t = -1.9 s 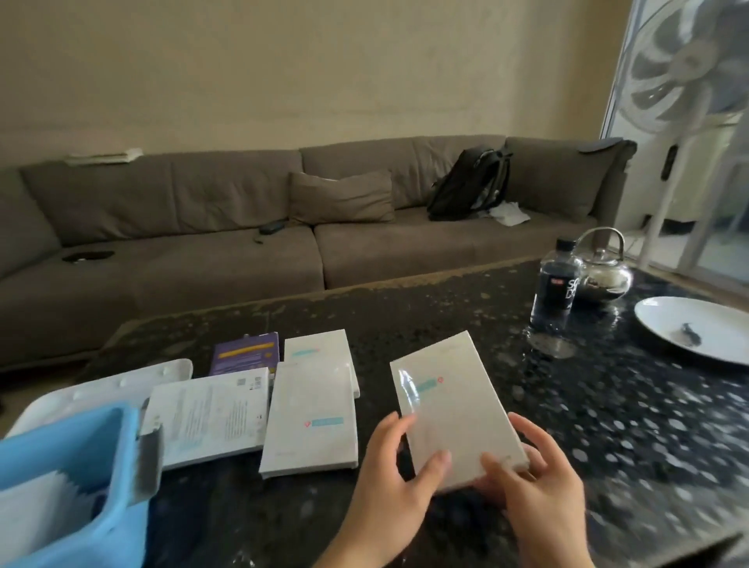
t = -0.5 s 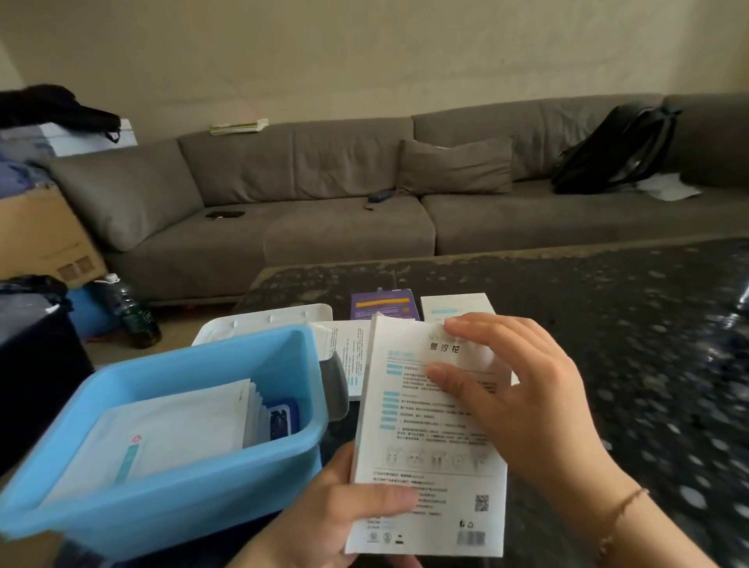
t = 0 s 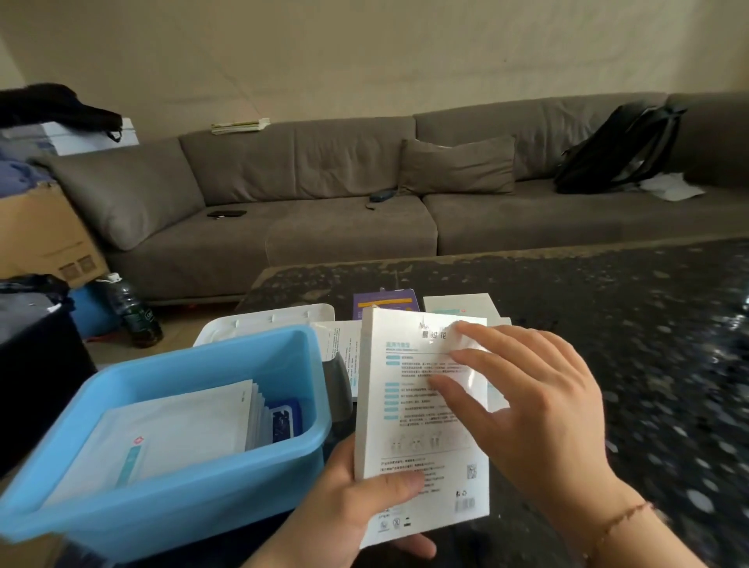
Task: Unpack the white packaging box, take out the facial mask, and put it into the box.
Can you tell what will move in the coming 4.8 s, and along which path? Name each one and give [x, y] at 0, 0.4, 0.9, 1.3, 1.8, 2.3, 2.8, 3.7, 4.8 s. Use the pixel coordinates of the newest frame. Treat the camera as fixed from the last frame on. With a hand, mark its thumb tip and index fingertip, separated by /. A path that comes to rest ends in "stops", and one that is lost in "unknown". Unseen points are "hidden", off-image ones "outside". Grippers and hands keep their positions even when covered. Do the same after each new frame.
white facial mask packaging box: [424, 424] [429, 431] [432, 432] [435, 439] [451, 464] [479, 495] [465, 484] [456, 463] [486, 489]
left hand: [431, 484]/[437, 432] [438, 492]/[443, 434] [443, 491]/[449, 438] [445, 501]/[455, 438] [433, 521]/[465, 451] outside/[431, 488] [421, 541]/[462, 462] [417, 526]/[446, 452] [443, 521]/[449, 444]
right hand: [438, 372]/[454, 357] [455, 364]/[463, 361] [441, 373]/[445, 360] [470, 367]/[461, 367] [524, 339]/[509, 349] [496, 353]/[499, 384] [487, 414]/[472, 414] [522, 380]/[512, 377] [541, 478]/[567, 481]

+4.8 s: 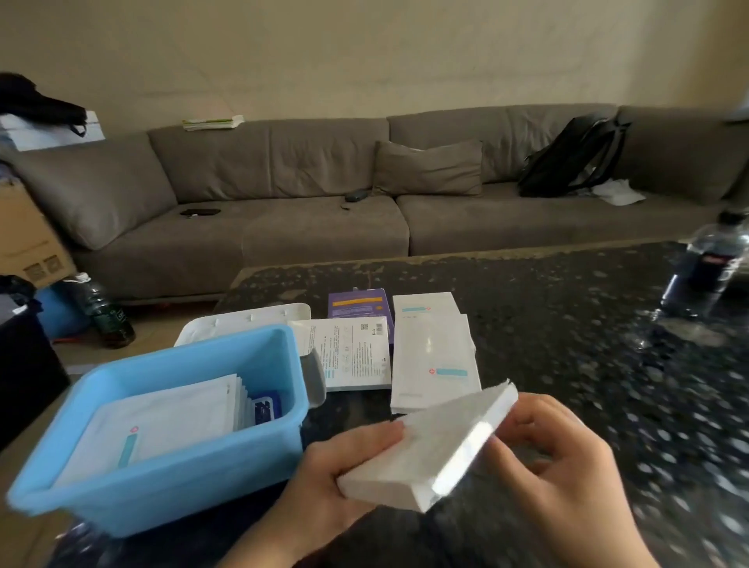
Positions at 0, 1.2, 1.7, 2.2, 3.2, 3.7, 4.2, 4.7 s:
white facial mask packaging box: [431, 451] [388, 453] [390, 447] [395, 451] [412, 469] stops
white facial mask sachet: hidden hidden hidden hidden [452, 557] [294, 392] [185, 348] [144, 376]
left hand: [400, 482]/[405, 420] [388, 478]/[346, 423] [382, 475]/[339, 415] [389, 481]/[348, 422] [395, 479]/[431, 486] [260, 358]/[263, 342] [95, 332]/[128, 337] [65, 321]/[94, 338]
right hand: [470, 439]/[488, 440] [425, 533]/[414, 522] [425, 528]/[404, 501] [437, 527]/[404, 521] [436, 428]/[440, 439] [343, 414]/[343, 407] [254, 313]/[252, 300] [204, 331]/[192, 318]

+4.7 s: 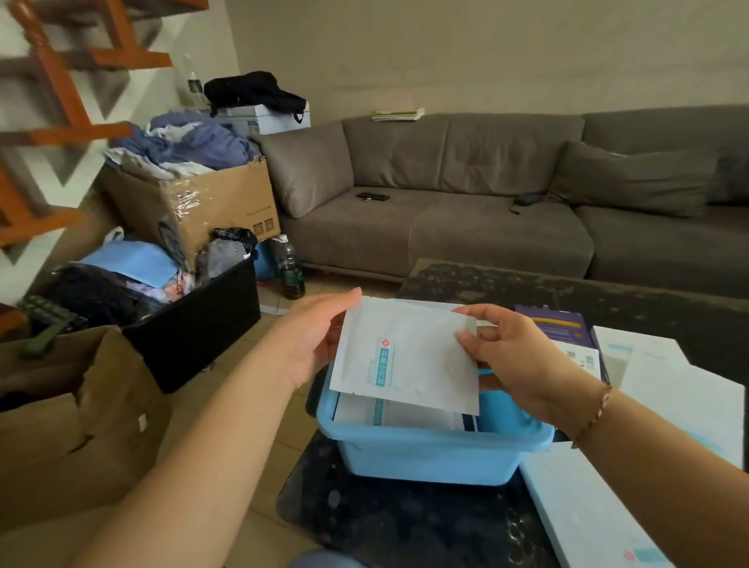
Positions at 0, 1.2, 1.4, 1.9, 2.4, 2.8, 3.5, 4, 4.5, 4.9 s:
white facial mask sachet: [407, 354] [407, 397] [406, 398] [405, 397] [405, 399] [410, 401] [410, 402] [411, 402] [402, 404] [402, 404]
left hand: [363, 294]/[376, 311] [353, 422]/[393, 362] [350, 418]/[397, 363] [387, 397]/[397, 349] [395, 367]/[379, 380] [411, 356]/[376, 383] [408, 354]/[377, 384] [407, 350]/[381, 380] outside outside
right hand: [461, 328]/[449, 314] [445, 386]/[443, 346] [447, 389]/[438, 348] [440, 390]/[435, 351] [435, 396]/[434, 354] [426, 379]/[436, 385] [452, 400]/[439, 399] [457, 403]/[439, 396] [634, 383]/[623, 360] outside

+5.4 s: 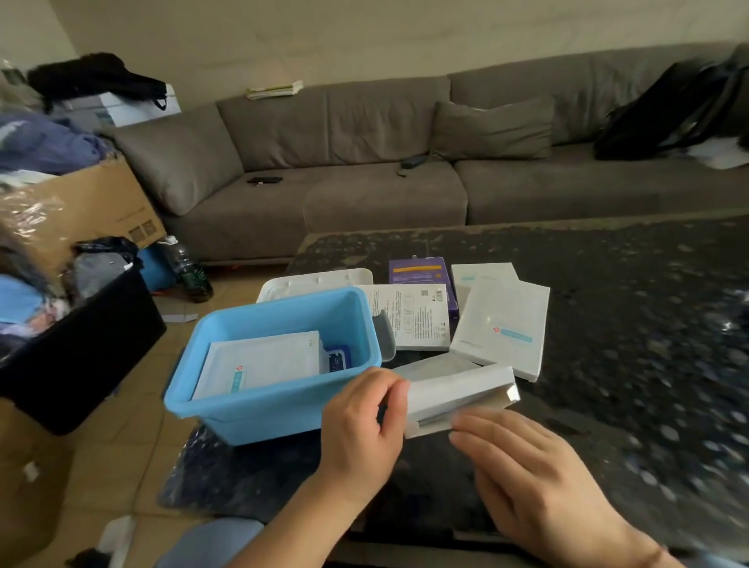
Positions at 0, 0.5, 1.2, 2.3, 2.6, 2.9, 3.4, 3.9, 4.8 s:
white facial mask packaging box: [454, 386] [458, 388] [451, 418] [409, 426] stops
white facial mask sachet: hidden hidden [499, 510] [295, 322] [271, 332] [257, 357] [267, 361] [271, 361] [274, 362]
left hand: [401, 375]/[401, 390] [411, 376]/[408, 391] [435, 464]/[425, 478] [225, 298]/[229, 289] [197, 314]/[196, 293] [215, 325]/[222, 302] [248, 335]/[254, 317] [244, 328]/[253, 328] [236, 326]/[246, 339]
right hand: [473, 451]/[455, 436] [473, 429]/[447, 410] [553, 497]/[520, 506] [347, 307]/[348, 285] [307, 301]/[310, 281] [293, 330]/[295, 315] [296, 329]/[314, 321] [292, 340]/[292, 350] [293, 324]/[300, 342]

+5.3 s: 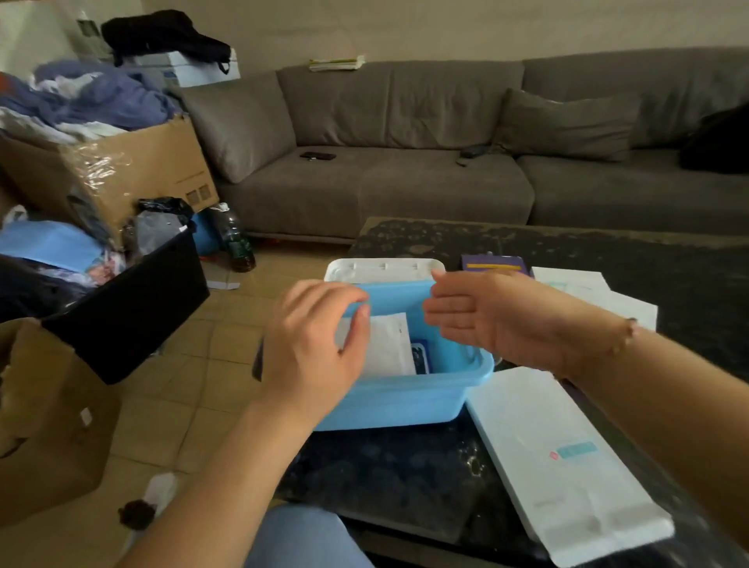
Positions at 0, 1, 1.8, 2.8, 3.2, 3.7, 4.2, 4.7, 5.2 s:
white facial mask packaging box: [562, 459] [552, 398] [538, 430] [530, 447] [530, 447] [530, 447] [530, 447] [530, 447] [530, 405]
white facial mask sachet: hidden hidden outside [517, 361] [360, 323] [353, 345] [354, 348] [392, 359] [392, 359]
left hand: [359, 300]/[359, 300] [560, 401]/[545, 412] [592, 502]/[566, 502] [451, 327]/[440, 316] [305, 290]/[301, 267] [306, 317]/[313, 287] [304, 320]/[316, 304] [587, 552]/[574, 502] [546, 412]/[540, 428]
right hand: [430, 281]/[423, 289] [578, 457]/[558, 442] [717, 529]/[696, 556] [544, 366]/[523, 344] [404, 302]/[403, 289] [388, 322]/[397, 297] [381, 330]/[386, 290] [557, 329]/[550, 296] [649, 479]/[636, 462]

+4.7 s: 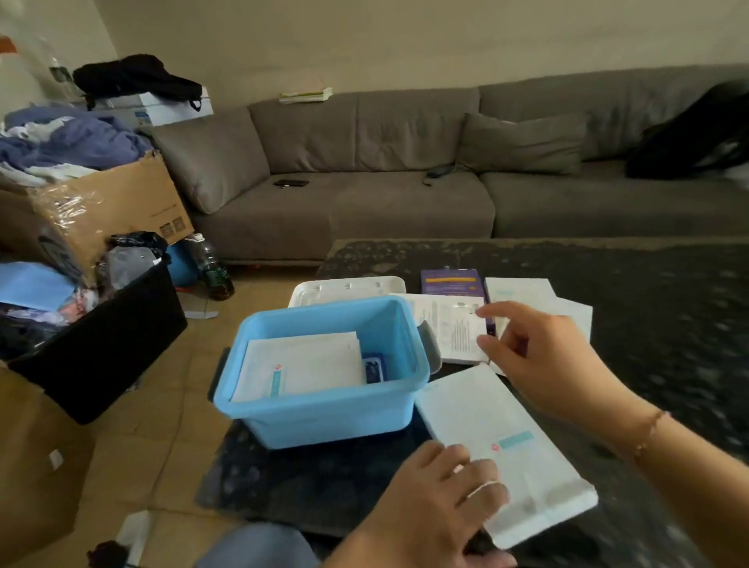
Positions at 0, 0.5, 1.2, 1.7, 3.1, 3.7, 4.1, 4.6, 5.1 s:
white facial mask packaging box: [503, 445] [483, 408] [489, 400] [495, 399] [476, 439] stops
white facial mask sachet: hidden hidden hidden [538, 464] [362, 315] [306, 359] [305, 363] stops
left hand: [515, 538]/[503, 492] [466, 409]/[465, 425] [462, 393]/[459, 398] [467, 395]/[464, 408] [291, 291]/[307, 285] [249, 320]/[250, 298] [250, 337]/[269, 339] [249, 341]/[272, 338] [251, 344]/[272, 339]
right hand: [478, 333]/[473, 304] [554, 462]/[544, 447] [515, 448]/[493, 432] [583, 481]/[565, 482] [393, 320]/[413, 278] [330, 349]/[342, 311] [335, 346]/[342, 296] [338, 379]/[328, 331] [347, 385]/[335, 338]

